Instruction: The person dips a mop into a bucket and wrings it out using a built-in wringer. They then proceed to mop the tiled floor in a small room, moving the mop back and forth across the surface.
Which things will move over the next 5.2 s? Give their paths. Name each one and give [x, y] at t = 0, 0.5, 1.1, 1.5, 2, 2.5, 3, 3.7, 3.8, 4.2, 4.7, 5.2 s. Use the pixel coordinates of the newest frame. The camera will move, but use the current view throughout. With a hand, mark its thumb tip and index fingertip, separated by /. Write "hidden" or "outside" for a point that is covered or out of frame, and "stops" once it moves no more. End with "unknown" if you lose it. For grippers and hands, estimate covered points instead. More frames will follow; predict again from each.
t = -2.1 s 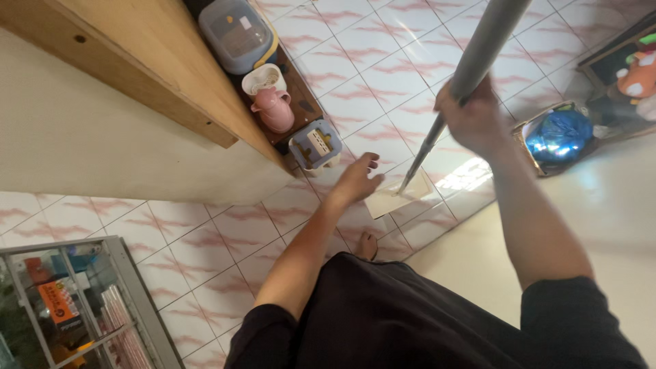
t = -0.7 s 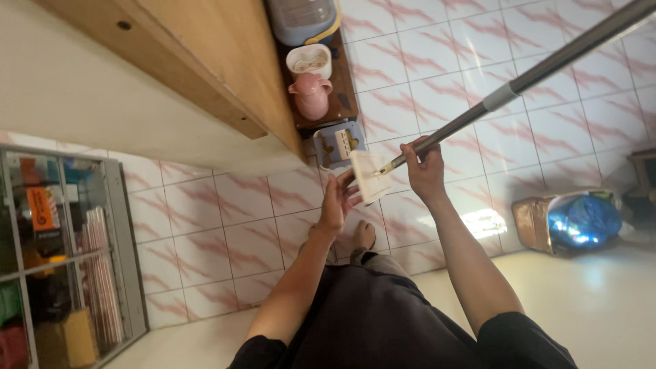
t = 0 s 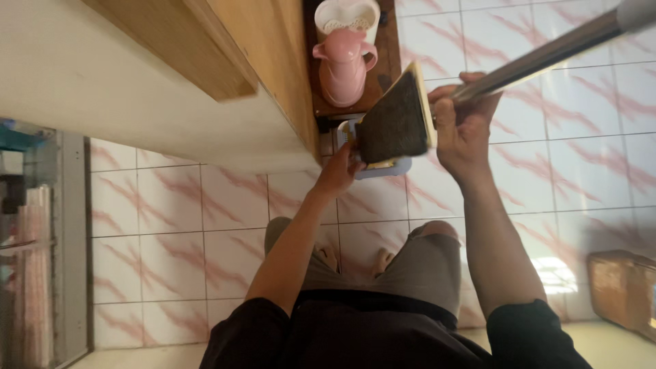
flat mop with metal handle: [487, 85] [464, 144] [410, 133] [397, 123] [385, 140] [389, 126] [393, 132] [387, 128] [390, 133] [372, 146] [381, 132] [385, 133]
left hand: [363, 165]/[358, 139] [348, 172]/[354, 145] [354, 177]/[348, 154] [352, 178]/[345, 155] [353, 176]/[347, 153] [350, 173]/[344, 150] [348, 176]/[341, 153] [347, 176]/[340, 153] [346, 174]/[339, 152] [347, 176]/[339, 155] [343, 175]/[335, 153] [342, 175]/[336, 153]
right hand: [440, 103]/[460, 80] [431, 152]/[457, 135] [372, 174]/[386, 159] [364, 165]/[378, 150] [360, 173]/[372, 166] [359, 163]/[377, 152] [369, 157]/[387, 136] [363, 160]/[376, 147] [364, 161]/[384, 137] [353, 174]/[364, 164] [351, 165]/[366, 158] [358, 162]/[377, 145]

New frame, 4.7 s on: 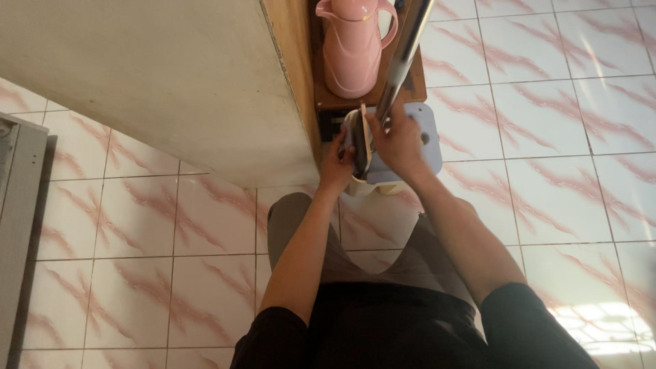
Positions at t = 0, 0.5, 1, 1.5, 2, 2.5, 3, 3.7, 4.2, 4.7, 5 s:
flat mop with metal handle: [396, 77] [403, 64] [386, 104] [405, 72] [414, 58] [389, 104] [412, 67] [405, 66] [406, 69] [409, 70] [417, 70]
right hand: [367, 114]/[381, 107] [377, 98]/[396, 79] [366, 134]/[377, 127] [373, 110]/[387, 101] [385, 92]/[406, 66] [368, 131]/[379, 124] [383, 102]/[400, 83] [376, 98]/[388, 88] [399, 45]/[414, 44] [417, 33]/[433, 28] [426, 35]/[440, 29]

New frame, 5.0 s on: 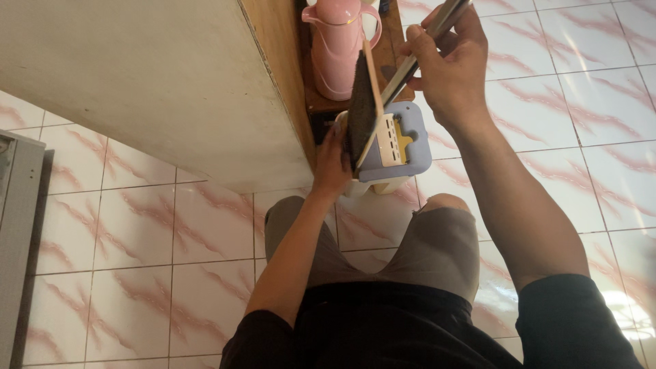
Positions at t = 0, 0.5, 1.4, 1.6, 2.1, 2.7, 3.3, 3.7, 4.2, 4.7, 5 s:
flat mop with metal handle: [407, 68] [453, 67] [431, 73] [437, 89] [469, 101] [472, 75] outside outside outside outside outside
left hand: [348, 156]/[342, 129] [377, 179]/[359, 138] [381, 186]/[348, 136] [381, 191]/[354, 140] [375, 193]/[343, 131] [398, 170]/[361, 100] outside outside outside outside outside
right hand: [414, 30]/[429, 23] [469, 32]/[485, 22] [393, 94]/[409, 87] [396, 107]/[408, 104] [484, 75]/[502, 70] [444, 72]/[462, 64] [396, 92]/[400, 66] outside unknown

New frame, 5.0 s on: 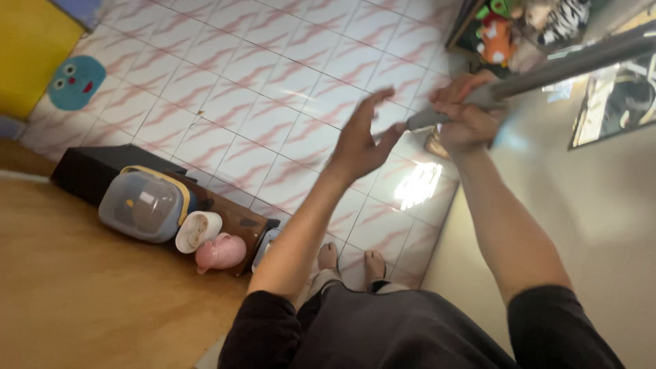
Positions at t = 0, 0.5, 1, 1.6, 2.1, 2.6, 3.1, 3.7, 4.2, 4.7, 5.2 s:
flat mop with metal handle: [441, 115] [445, 92] [442, 99] [422, 147] [387, 179] [403, 133] [430, 69] [396, 127] [369, 164] [369, 214] [399, 134]
left hand: [405, 126]/[391, 89] [485, 94]/[475, 91] [487, 79]/[468, 99] [463, 149]/[444, 153] [397, 243]/[373, 252] [405, 177]/[393, 193] [434, 94]/[428, 109] [407, 166]/[394, 184] [370, 203]/[350, 223] [370, 276]/[346, 296] [395, 165]/[383, 183]
right hand: [452, 108]/[465, 99] [389, 111]/[387, 97] [431, 91]/[414, 97] [411, 157]/[418, 149] [368, 203]/[371, 199] [388, 173]/[389, 164] [415, 105]/[412, 91] [372, 164]/[377, 158] [352, 187]/[354, 180] [349, 239]/[358, 237] [378, 159]/[385, 156]

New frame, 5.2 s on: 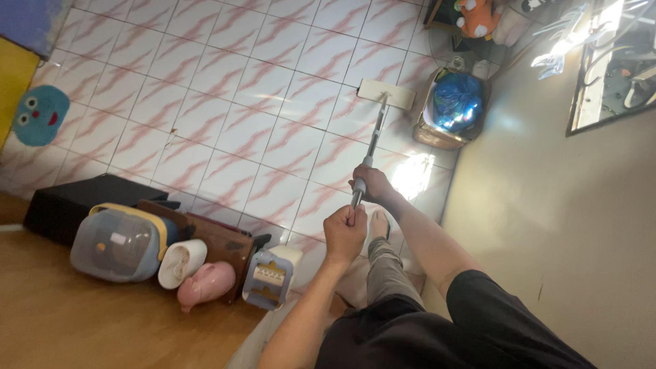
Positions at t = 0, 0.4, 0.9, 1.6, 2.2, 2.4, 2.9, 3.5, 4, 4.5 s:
flat mop with metal handle: [367, 162] [392, 98] [386, 106] [361, 309] [380, 359] [393, 318] outside outside [414, 294] outside
left hand: [361, 207]/[350, 228] [391, 136]/[382, 154] [383, 144]/[374, 162] outside outside outside outside outside outside outside
right hand: [351, 185]/[358, 180] [374, 129]/[381, 123] [364, 138]/[373, 130] [344, 304]/[347, 304] [356, 356]/[367, 353] [372, 312]/[379, 308] [373, 368]/[378, 367] outside [406, 279]/[402, 276] outside

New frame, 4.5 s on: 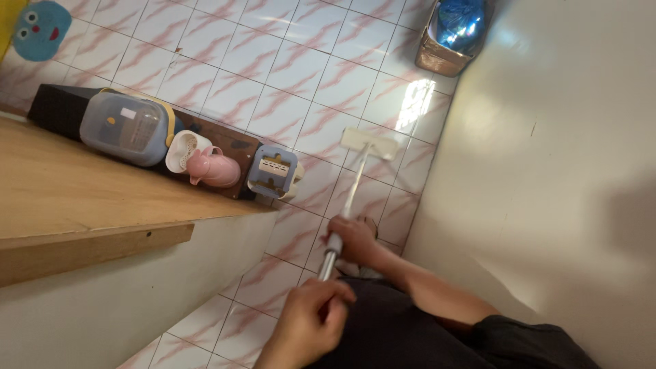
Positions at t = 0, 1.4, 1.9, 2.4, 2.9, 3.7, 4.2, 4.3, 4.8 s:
flat mop with metal handle: [344, 215] [339, 75] [354, 19] [280, 140] [278, 137] [285, 57] outside outside [251, 8]
left hand: [336, 299]/[345, 298] [342, 123]/[345, 124] [357, 46]/[356, 51] [261, 211]/[270, 205] [262, 177]/[260, 190] [261, 88]/[268, 111] outside outside [223, 16]/[236, 38]
right hand: [324, 242]/[330, 234] [329, 110]/[336, 108] [348, 61]/[351, 51] [269, 173]/[276, 169] [278, 163]/[278, 156] [282, 98]/[286, 95] [323, 19]/[322, 6] [316, 16]/[317, 5] [248, 59]/[254, 54]

